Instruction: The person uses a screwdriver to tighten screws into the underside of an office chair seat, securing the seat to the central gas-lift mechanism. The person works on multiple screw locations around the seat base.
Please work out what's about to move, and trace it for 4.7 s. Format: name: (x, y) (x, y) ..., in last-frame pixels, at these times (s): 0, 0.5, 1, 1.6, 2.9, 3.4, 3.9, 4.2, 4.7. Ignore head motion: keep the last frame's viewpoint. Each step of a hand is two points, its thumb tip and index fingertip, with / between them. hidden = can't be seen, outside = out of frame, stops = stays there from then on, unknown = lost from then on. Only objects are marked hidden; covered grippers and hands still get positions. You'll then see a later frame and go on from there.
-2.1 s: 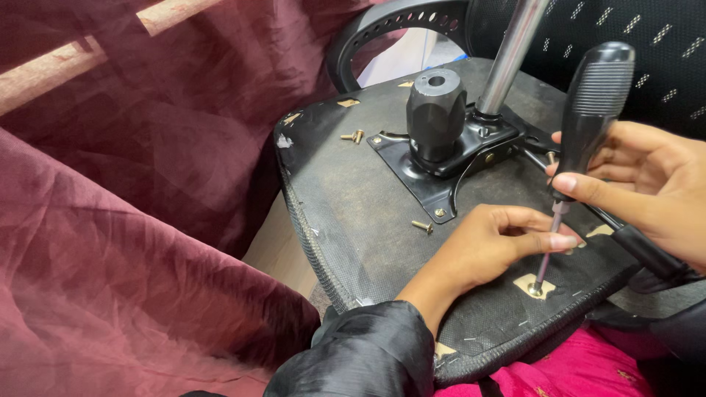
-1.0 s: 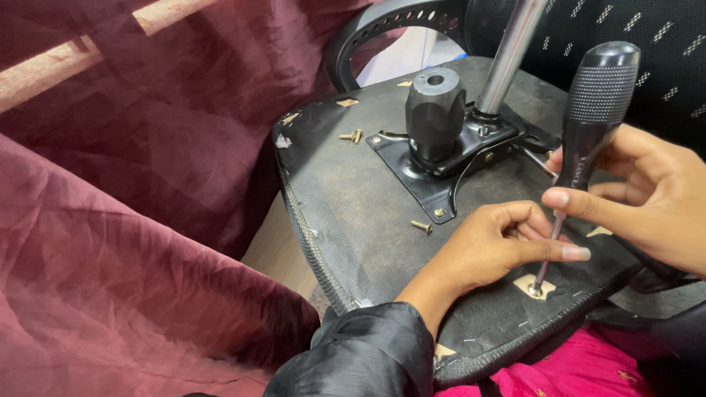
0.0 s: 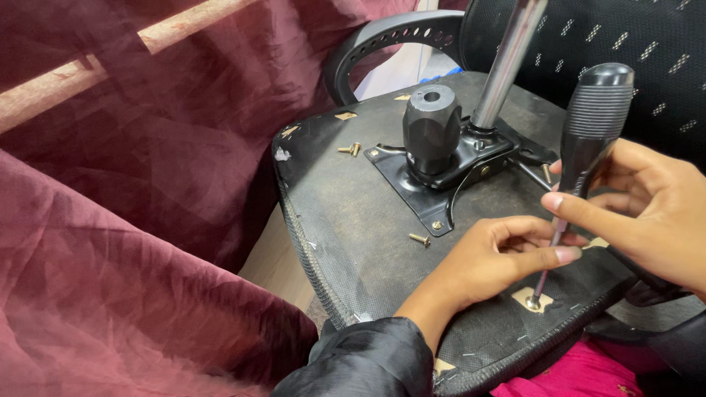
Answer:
black-handled screwdriver: (575, 178) (578, 177) (580, 177) (582, 177) (600, 174) (582, 173) (560, 173) stops
left hand: (565, 259)/(573, 246) (562, 264)/(560, 262) (562, 253)/(565, 255) (561, 264)/(547, 263) (563, 265)/(555, 261) (561, 261)/(550, 259) (565, 259)/(561, 256) (559, 264)/(550, 262) (559, 264)/(551, 259)
right hand: (556, 204)/(559, 171) (555, 212)/(553, 181) (560, 210)/(560, 178) (573, 208)/(553, 177) (583, 144)/(588, 170) (545, 128)/(574, 157) (539, 134)/(540, 151) (534, 124)/(544, 142) (537, 130)/(550, 157)

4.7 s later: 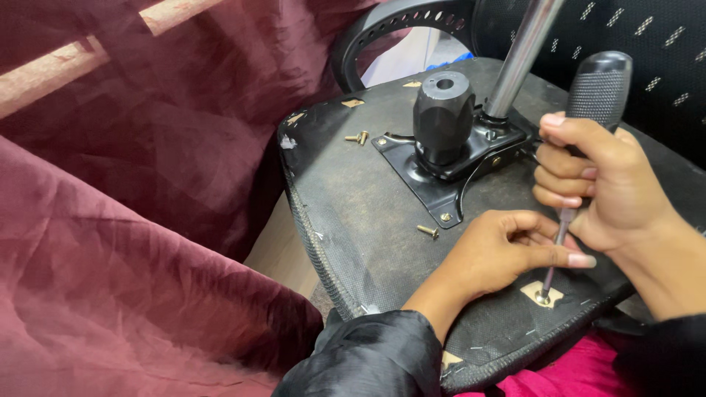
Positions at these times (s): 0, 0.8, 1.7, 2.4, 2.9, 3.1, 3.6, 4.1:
black-handled screwdriver: (578, 168) (595, 170) (588, 169) (601, 167) (601, 167) (596, 167) (612, 169) (610, 168)
left hand: (573, 261)/(564, 255) (578, 261)/(577, 256) (577, 262)/(568, 254) (582, 262)/(574, 256) (579, 247)/(588, 265) (579, 246)/(586, 263) (585, 264)/(568, 267) (586, 262)/(569, 267)
right hand: (558, 122)/(570, 151) (569, 125)/(581, 131) (568, 204)/(560, 182) (580, 197)/(573, 178) (596, 189)/(578, 162) (578, 198)/(568, 179) (601, 200)/(579, 175) (587, 202)/(575, 175)

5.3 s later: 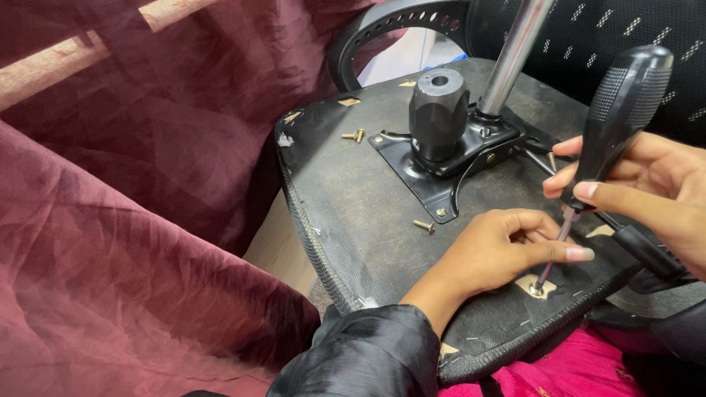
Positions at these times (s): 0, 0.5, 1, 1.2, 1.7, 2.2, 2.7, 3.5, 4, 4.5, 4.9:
black-handled screwdriver: (596, 162) (588, 161) (586, 160) (593, 160) (596, 162) (598, 162) (602, 161) (598, 159) (610, 160) (601, 161) (601, 168)
left hand: (579, 257)/(565, 255) (571, 258)/(560, 254) (573, 257)/(556, 255) (579, 253)/(564, 253) (571, 242)/(577, 246) (575, 243)/(571, 250) (572, 245)/(574, 248) (571, 251)/(565, 254) (573, 256)/(558, 259) (574, 257)/(553, 259) (575, 267)/(554, 259)
right hand: (590, 190)/(570, 152) (573, 201)/(562, 169) (571, 197)/(561, 172) (571, 195)/(568, 170) (589, 180)/(573, 155) (587, 167)/(575, 163) (600, 190)/(579, 168) (587, 188)/(576, 163) (581, 189)/(577, 173) (581, 189)/(576, 166) (581, 196)/(575, 168)

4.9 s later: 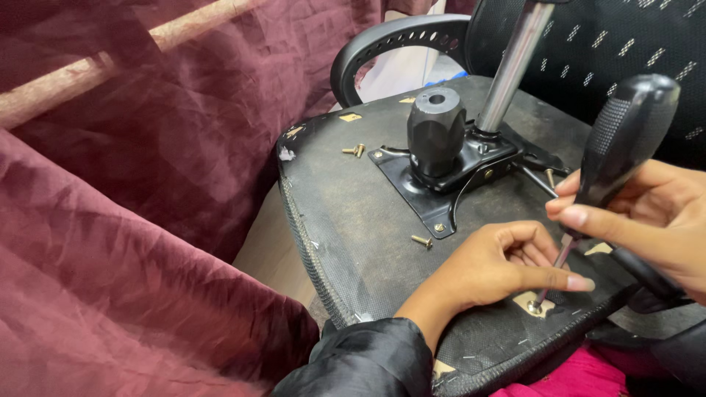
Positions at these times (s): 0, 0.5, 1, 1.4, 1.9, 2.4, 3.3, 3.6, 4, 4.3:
black-handled screwdriver: (596, 187) (590, 185) (592, 187) (596, 193) (599, 192) (619, 198) (629, 196) (616, 193) (611, 193) (594, 186)
left hand: (572, 286)/(551, 278) (570, 274)/(571, 260) (570, 283)/(559, 259) (562, 280)/(545, 273) (569, 288)/(555, 266) (572, 288)/(554, 284) (558, 299)/(567, 281) (556, 296)/(559, 285) (555, 300)/(554, 282) (557, 300)/(545, 284)
right hand: (577, 215)/(570, 187) (574, 210)/(566, 182) (575, 212)/(567, 187) (576, 222)/(574, 195) (580, 220)/(576, 194) (597, 159)/(593, 142) (629, 139)/(632, 155) (616, 134)/(624, 166) (622, 135)/(609, 163) (577, 147)/(580, 148)

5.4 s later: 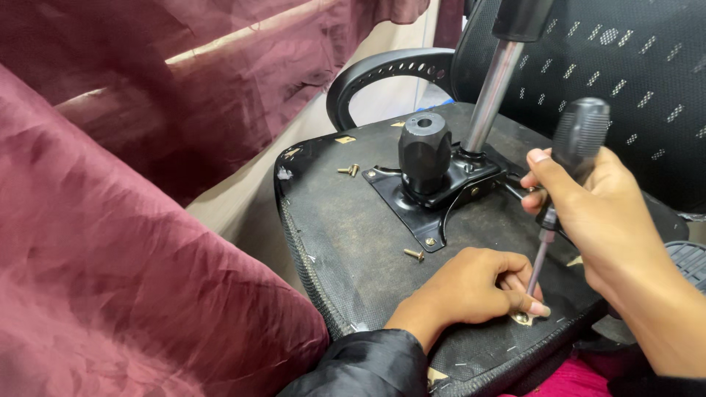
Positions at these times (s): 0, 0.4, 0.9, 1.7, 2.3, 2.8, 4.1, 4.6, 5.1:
black-handled screwdriver: (558, 198) (582, 206) (567, 199) (562, 201) (585, 205) (579, 205) (579, 207) (562, 207) (583, 206)
small metal screw: (523, 316) (520, 315) (521, 311) (516, 305) (520, 304) (520, 306) (519, 307) (521, 308) (519, 302)
left hand: (543, 313)/(531, 300) (543, 318)/(526, 307) (544, 302)/(538, 298) (542, 308)/(531, 303) (546, 311)/(530, 307) (539, 306)/(549, 295) (535, 306)/(543, 295) stops
right hand: (535, 157)/(543, 163) (540, 156)/(561, 174) (541, 168)/(539, 172) (542, 167)/(543, 185) (550, 160)/(567, 183) (539, 167)/(552, 186) (549, 192)/(568, 200) (538, 175)/(525, 167) (539, 175)/(557, 196)

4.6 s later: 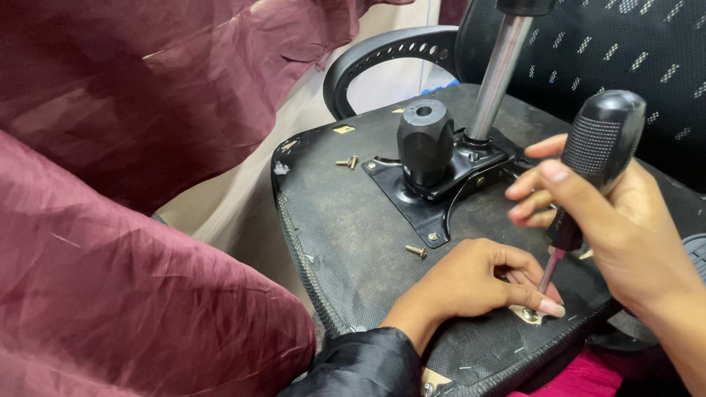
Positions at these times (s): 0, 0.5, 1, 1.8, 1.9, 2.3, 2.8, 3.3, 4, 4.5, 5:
black-handled screwdriver: (576, 204) (599, 202) (579, 201) (598, 203) (598, 200) (603, 200) (582, 199) (591, 197) (610, 203) (590, 198) (584, 201)
left hand: (545, 303)/(546, 296) (546, 304)/(549, 293) (553, 281)/(562, 277) (555, 289)/(544, 283) (557, 288)/(541, 285) (551, 292)/(560, 285) (552, 291)/(544, 285) (550, 289)/(555, 279) (554, 297)/(546, 285) (552, 292)/(547, 283) (557, 297)/(535, 293)
right hand: (548, 168)/(534, 160) (550, 169)/(570, 191) (565, 193)/(558, 190) (591, 235)/(574, 196) (594, 229)/(582, 197) (591, 234)/(581, 204) (591, 234)/(572, 186) (589, 228)/(575, 189) (591, 240)/(580, 199) (600, 231)/(580, 187) (593, 232)/(573, 190)

